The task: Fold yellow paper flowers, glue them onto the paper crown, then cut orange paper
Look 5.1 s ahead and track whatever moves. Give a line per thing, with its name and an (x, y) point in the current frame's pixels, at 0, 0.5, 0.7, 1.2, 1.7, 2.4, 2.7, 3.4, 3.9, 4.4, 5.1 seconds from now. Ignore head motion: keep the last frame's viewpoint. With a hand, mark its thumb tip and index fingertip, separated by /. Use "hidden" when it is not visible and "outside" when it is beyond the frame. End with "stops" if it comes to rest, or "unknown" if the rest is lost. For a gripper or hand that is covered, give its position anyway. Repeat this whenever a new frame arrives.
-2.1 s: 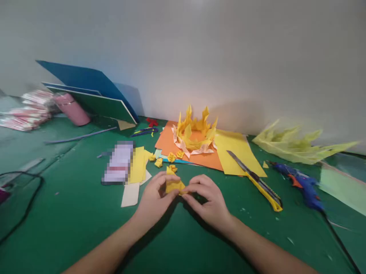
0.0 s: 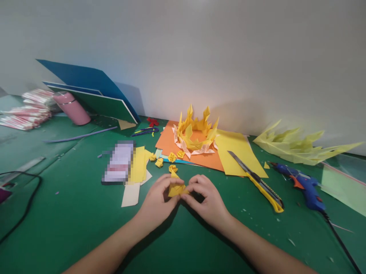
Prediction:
small folded yellow paper: (177, 190) (176, 189) (177, 190) (178, 188) (177, 188) (178, 187) (178, 187) (186, 186) (189, 184) (187, 186) (185, 187)
left hand: (180, 193)/(184, 186) (178, 193)/(183, 184) (180, 193)/(185, 185) (180, 188)/(182, 184) (182, 189)/(176, 179) (187, 193)/(174, 175) (185, 193)/(174, 172) (186, 193)/(177, 182) (182, 191)/(183, 189) (179, 189)/(178, 194) (181, 190)/(173, 191)
right hand: (182, 193)/(183, 197) (181, 193)/(181, 195) (182, 191)/(182, 195) (182, 193)/(182, 198) (183, 191)/(187, 197) (185, 191)/(190, 197) (185, 190)/(187, 191) (183, 189)/(184, 189) (186, 184)/(187, 186) (187, 186)/(187, 189) (184, 187)/(182, 188)

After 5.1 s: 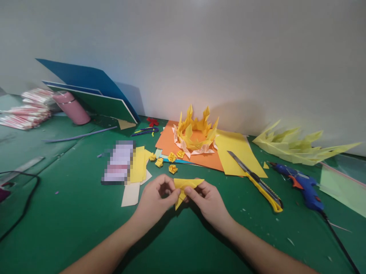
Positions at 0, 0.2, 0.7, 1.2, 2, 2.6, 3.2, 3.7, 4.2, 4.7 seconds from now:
small folded yellow paper: (185, 187) (185, 187) (189, 186) (189, 185) (185, 186) (181, 187) (181, 186) (176, 187) (175, 192) (176, 198)
left hand: (181, 190)/(173, 191) (179, 188)/(172, 188) (186, 192)/(176, 182) (189, 196)/(176, 184) (189, 196)/(180, 186) (189, 194)/(178, 186) (185, 192)/(175, 191) (180, 189)/(177, 177) (180, 182)/(176, 179) (184, 187)/(175, 181)
right hand: (184, 187)/(182, 187) (182, 190)/(185, 191) (185, 189)/(194, 195) (185, 186)/(194, 193) (184, 185)/(185, 192) (183, 185)/(187, 193) (181, 191)/(187, 194) (182, 196)/(178, 187) (188, 185)/(184, 176) (187, 186)/(185, 183)

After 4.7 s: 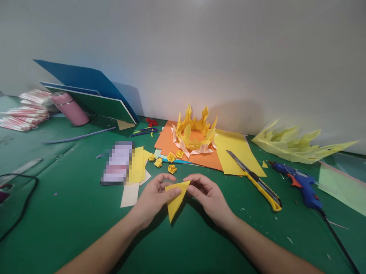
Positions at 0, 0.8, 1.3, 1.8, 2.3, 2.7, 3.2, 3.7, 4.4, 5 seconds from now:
small folded yellow paper: (176, 198) (178, 195) (181, 198) (179, 200) (178, 198) (178, 198) (175, 193) (173, 194) (172, 194) (173, 189)
left hand: (184, 187)/(175, 181) (184, 189)/(179, 189) (186, 189)/(184, 190) (186, 188)/(181, 193) (188, 193)/(182, 189) (189, 198)/(183, 189) (186, 196)/(181, 187) (185, 193)/(179, 183) (182, 185)/(177, 181) (186, 191)/(179, 181)
right hand: (186, 186)/(184, 183) (189, 190)/(185, 191) (192, 190)/(187, 192) (190, 192)/(185, 194) (188, 191)/(183, 192) (188, 191)/(183, 191) (187, 191)/(180, 191) (185, 193)/(176, 186) (186, 193)/(174, 184) (185, 189)/(178, 187)

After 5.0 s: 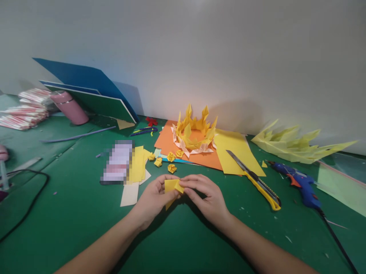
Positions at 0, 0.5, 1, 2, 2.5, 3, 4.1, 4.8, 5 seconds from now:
small folded yellow paper: (173, 189) (175, 192) (175, 193) (179, 197) (175, 188) (178, 193) (174, 185) stops
left hand: (185, 191)/(179, 180) (186, 198)/(180, 184) (189, 199)/(180, 185) (186, 192)/(183, 190) (181, 181)/(177, 180) (183, 187)/(180, 183) (177, 178)/(167, 176) (177, 181)/(174, 178) (178, 184)/(176, 178)
right hand: (185, 188)/(178, 186) (181, 192)/(185, 190) (182, 192)/(184, 186) (183, 189)/(187, 196) (191, 178)/(188, 183) (188, 184)/(189, 190) (191, 182)/(189, 179) (183, 192)/(183, 193) (181, 193)/(181, 195)

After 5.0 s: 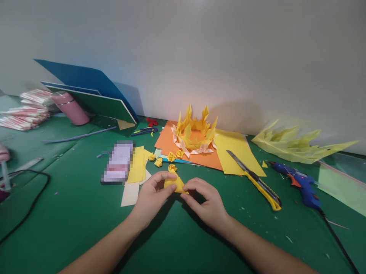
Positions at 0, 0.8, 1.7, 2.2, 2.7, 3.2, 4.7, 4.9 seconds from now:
left hand: (178, 184)/(176, 178) (180, 189)/(180, 182) (184, 194)/(180, 180) (182, 192)/(179, 179) (178, 194)/(184, 185) (179, 191)/(185, 186) (185, 190)/(181, 183) (184, 190)/(180, 183)
right hand: (181, 193)/(182, 195) (182, 190)/(180, 194) (183, 190)/(184, 193) (182, 190)/(183, 192) (183, 190)/(185, 193) (182, 190)/(186, 194) (179, 193)/(193, 205) (178, 193)/(187, 207)

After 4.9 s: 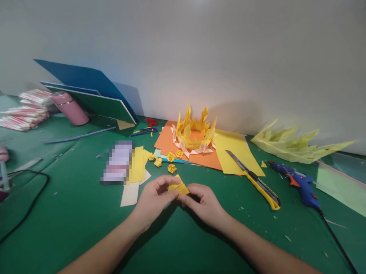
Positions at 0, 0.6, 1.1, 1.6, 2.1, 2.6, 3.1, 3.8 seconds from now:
left hand: (184, 190)/(180, 183) (183, 191)/(180, 182) (178, 194)/(176, 189) (178, 180)/(171, 171) (178, 185)/(175, 181) (179, 189)/(182, 188) stops
right hand: (178, 193)/(187, 207) (180, 192)/(185, 207) (189, 189)/(185, 190) (190, 189)/(184, 185) (183, 190)/(183, 190) (188, 184)/(188, 190) (189, 185)/(189, 191) (185, 187)/(187, 191)

